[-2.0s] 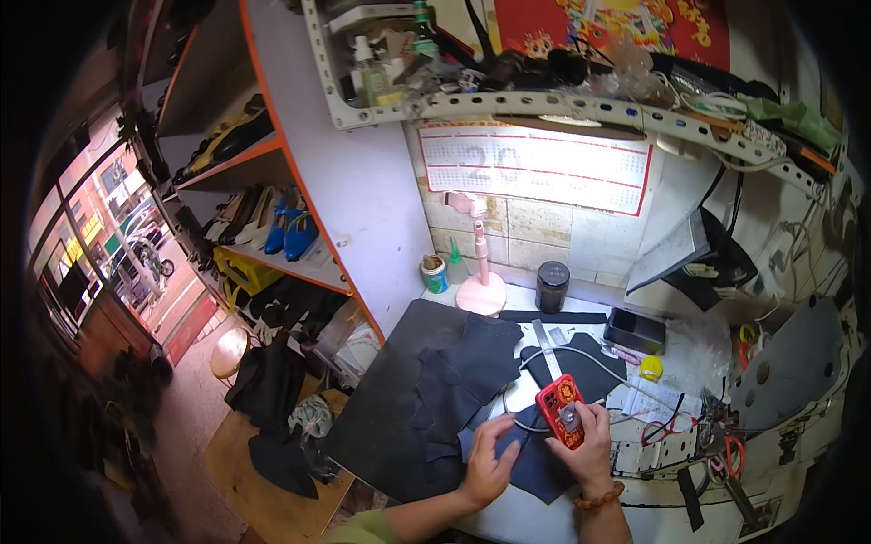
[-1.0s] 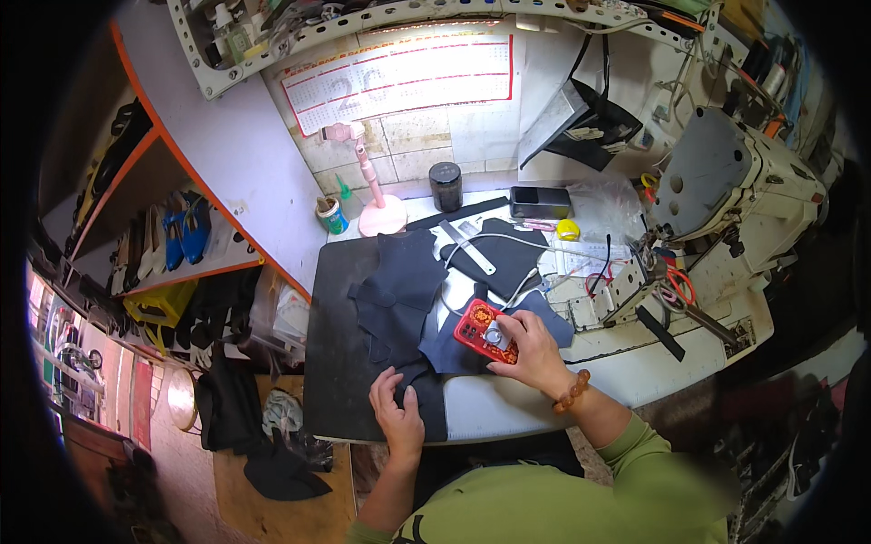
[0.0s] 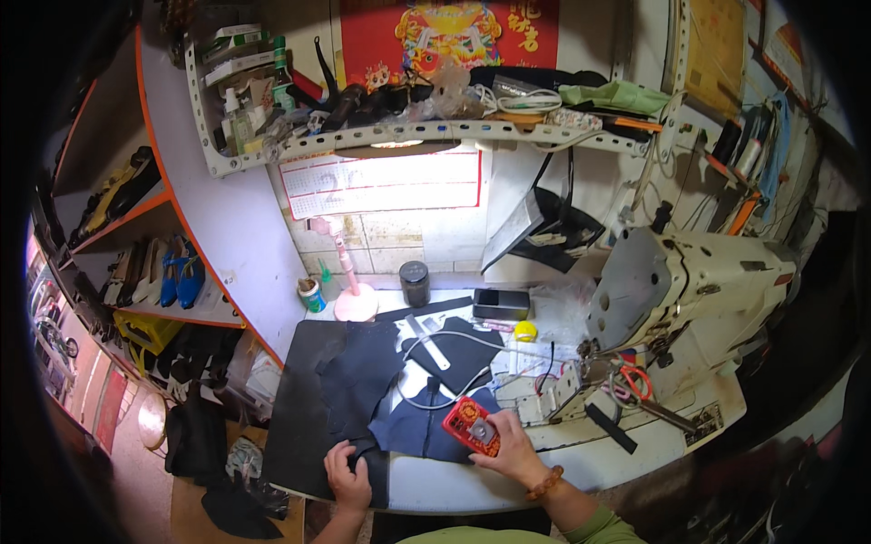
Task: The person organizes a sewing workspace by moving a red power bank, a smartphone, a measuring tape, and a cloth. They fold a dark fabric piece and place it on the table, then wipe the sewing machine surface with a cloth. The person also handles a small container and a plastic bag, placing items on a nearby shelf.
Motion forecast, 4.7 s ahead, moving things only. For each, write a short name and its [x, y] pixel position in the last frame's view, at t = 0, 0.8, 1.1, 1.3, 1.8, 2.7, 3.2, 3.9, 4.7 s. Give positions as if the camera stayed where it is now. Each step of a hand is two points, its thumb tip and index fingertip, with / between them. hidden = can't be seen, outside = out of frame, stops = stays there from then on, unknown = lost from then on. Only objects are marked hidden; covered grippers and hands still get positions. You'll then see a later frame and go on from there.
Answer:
smartphone in red case: [474, 427] [453, 461] [446, 445] [442, 421] [401, 393] [401, 406] [415, 410] [296, 406] [186, 300]
left hand: [362, 460]/[353, 451] [358, 459]/[351, 449] [359, 460]/[352, 449] [356, 460]/[352, 450] [355, 464]/[350, 454] [364, 467]/[358, 455] [354, 438]/[346, 419] [293, 443]/[271, 385] [196, 329]/[171, 308]
right hand: [472, 456]/[489, 416] [460, 487]/[469, 451] [452, 473]/[464, 439] [436, 448]/[461, 417] [388, 395]/[421, 390] [394, 432]/[414, 393] [408, 429]/[428, 404] [347, 448]/[316, 406] [395, 464]/[385, 431]

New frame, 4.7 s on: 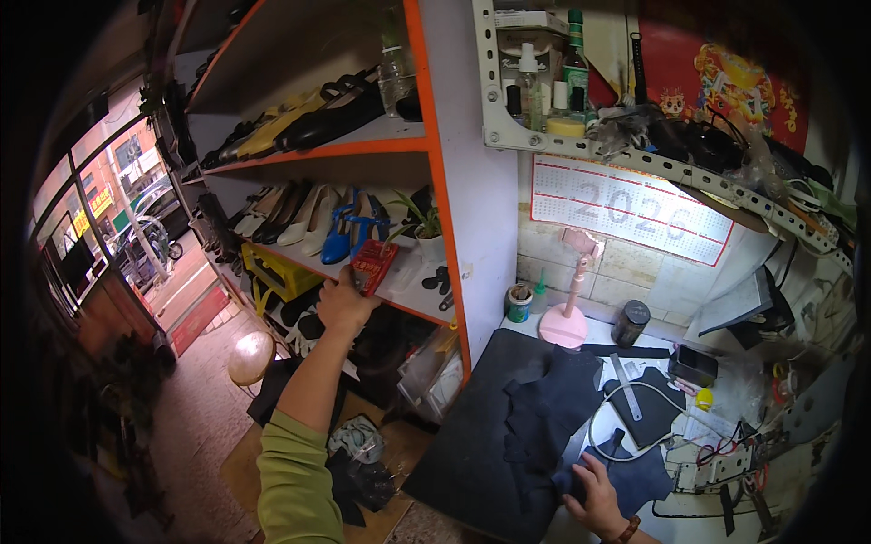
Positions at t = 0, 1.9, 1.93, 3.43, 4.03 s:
smartphone in red case: [370, 268] [605, 495] [605, 495] [744, 430] [738, 375]
left hand: [376, 304]/[345, 270] [569, 502]/[612, 459] [569, 503]/[612, 460] [633, 464]/[695, 396] [707, 405]/[711, 363]
right hand: [564, 500]/[575, 468] [575, 510]/[581, 474] [575, 511]/[581, 475] [672, 477]/[714, 424] [646, 530]/[666, 507]

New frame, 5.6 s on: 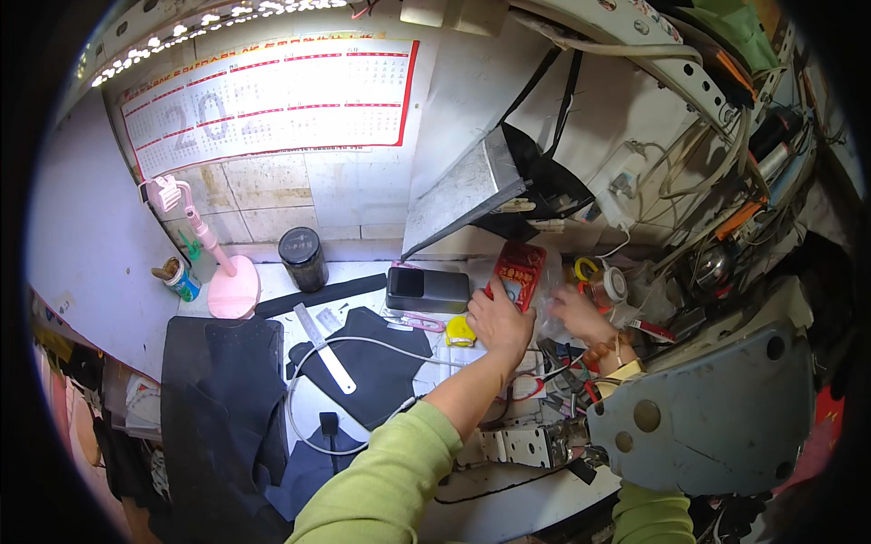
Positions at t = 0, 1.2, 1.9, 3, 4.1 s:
smartphone in red case: [516, 277] [522, 287] [519, 297] stops
clear plastic bag: [550, 296] hidden outside outside outside
red and black eyeglasses: [509, 392] [509, 392] [509, 392] [509, 392] [484, 395]
left hand: [529, 311]/[491, 276] [519, 320]/[512, 290] outside/[545, 529] outside/[493, 534] [466, 378]/[458, 383]
right hand: [550, 308]/[548, 296] [657, 439]/[665, 417] outside [477, 520]/[459, 503] [539, 509]/[525, 533]

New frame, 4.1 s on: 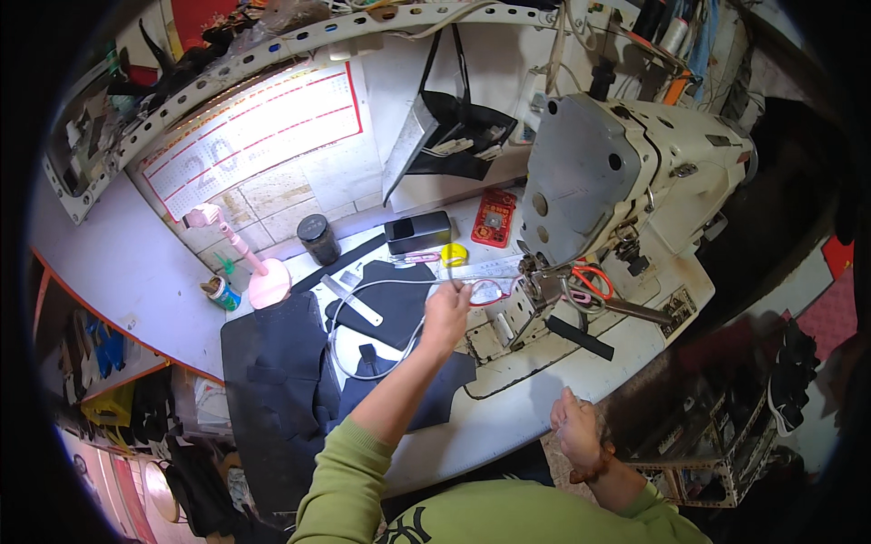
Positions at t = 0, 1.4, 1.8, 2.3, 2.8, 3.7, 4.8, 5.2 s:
red and black eyeglasses: [479, 290] [468, 290] [443, 161] hidden hidden hidden hidden hidden
left hand: [465, 287]/[461, 295] [439, 413]/[428, 394] [402, 449]/[398, 432] [355, 445]/[357, 434] [367, 432]/[354, 406] [541, 476]/[557, 445] [378, 456]/[360, 435] [267, 375]/[250, 362]
right hand: [566, 389]/[562, 417] [472, 289]/[470, 290] [444, 162]/[448, 170] [426, 169]/[434, 161] [378, 321]/[375, 318] outside [532, 437]/[532, 426] [407, 447]/[403, 436]

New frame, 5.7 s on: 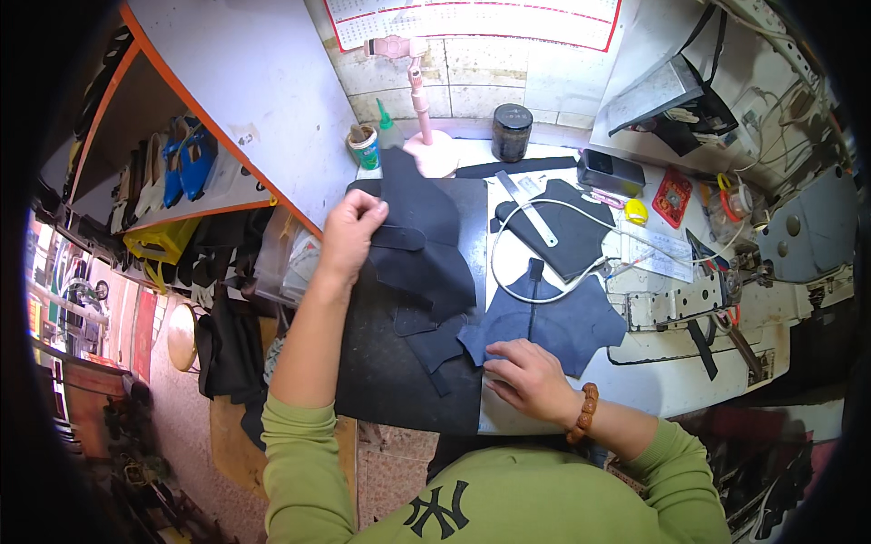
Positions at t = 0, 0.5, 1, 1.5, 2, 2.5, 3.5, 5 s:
large dark leather shoe upper with blue lining: [419, 242] [361, 255] [413, 327] [409, 339] [409, 339] [409, 339] [426, 331] [439, 356]
left hand: [383, 207]/[380, 212] [327, 256]/[319, 262] [367, 318]/[360, 313] [297, 530]/[328, 502] outside [407, 411]/[393, 383] [443, 386]/[431, 336] [445, 392]/[429, 330]
right hand: [491, 386]/[491, 369] [442, 355]/[431, 326] [528, 281]/[486, 297] [503, 376]/[492, 374] [514, 383]/[505, 380] [495, 396]/[491, 387] [504, 383]/[502, 376] [516, 343]/[508, 323]

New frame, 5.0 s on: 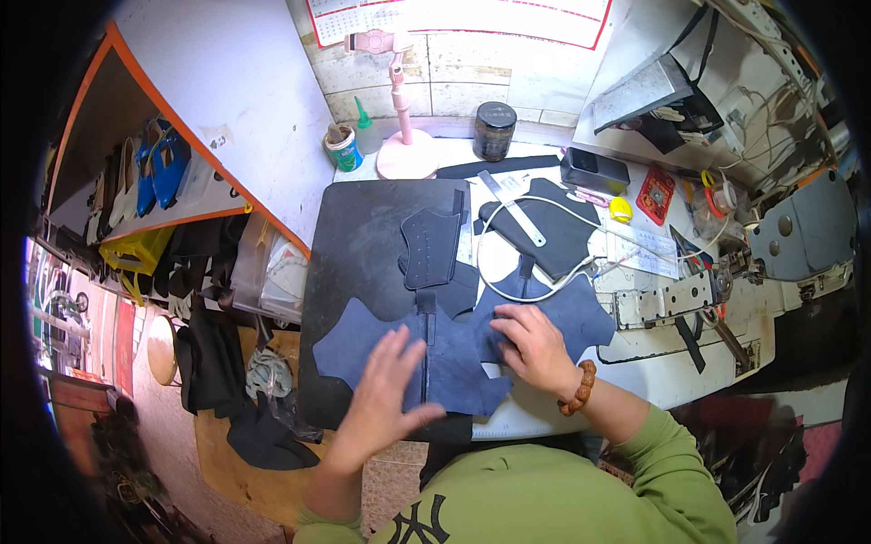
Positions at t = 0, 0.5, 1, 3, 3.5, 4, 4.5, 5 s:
white charging cable: [519, 199] [519, 199] [519, 199] [535, 201] [607, 146] [617, 151] stops
large dark leather shoe upper with blue lining: [555, 310] [555, 310] [555, 310] [376, 234] [559, 234] [559, 234] [559, 234] hidden
small perforated dark leather piece: [431, 245] [431, 250] [541, 246] [704, 341] stops
folded black leather piece: [548, 227] [548, 227] [548, 227] [548, 227] [554, 225] [521, 143] [353, 249] [374, 243]
steel ruler: [513, 208] [513, 208] [513, 208] [513, 208] [503, 200] [553, 199] stops
short dark leather strip: hidden hidden hidden hidden hidden [518, 214] [485, 225] [520, 268]
left hand: [437, 401]/[417, 338] [418, 265]/[394, 232] [475, 253]/[457, 219] [288, 198]/[273, 180] [532, 256]/[534, 250] [471, 88]/[483, 66] [314, 212]/[325, 192] [482, 271]/[484, 243]
right hand: [505, 347]/[497, 327] [496, 356]/[496, 337] [545, 364]/[561, 314] [522, 305]/[515, 297] [647, 231]/[652, 225] [570, 290]/[576, 268] [498, 218]/[485, 210] [489, 323]/[480, 287]

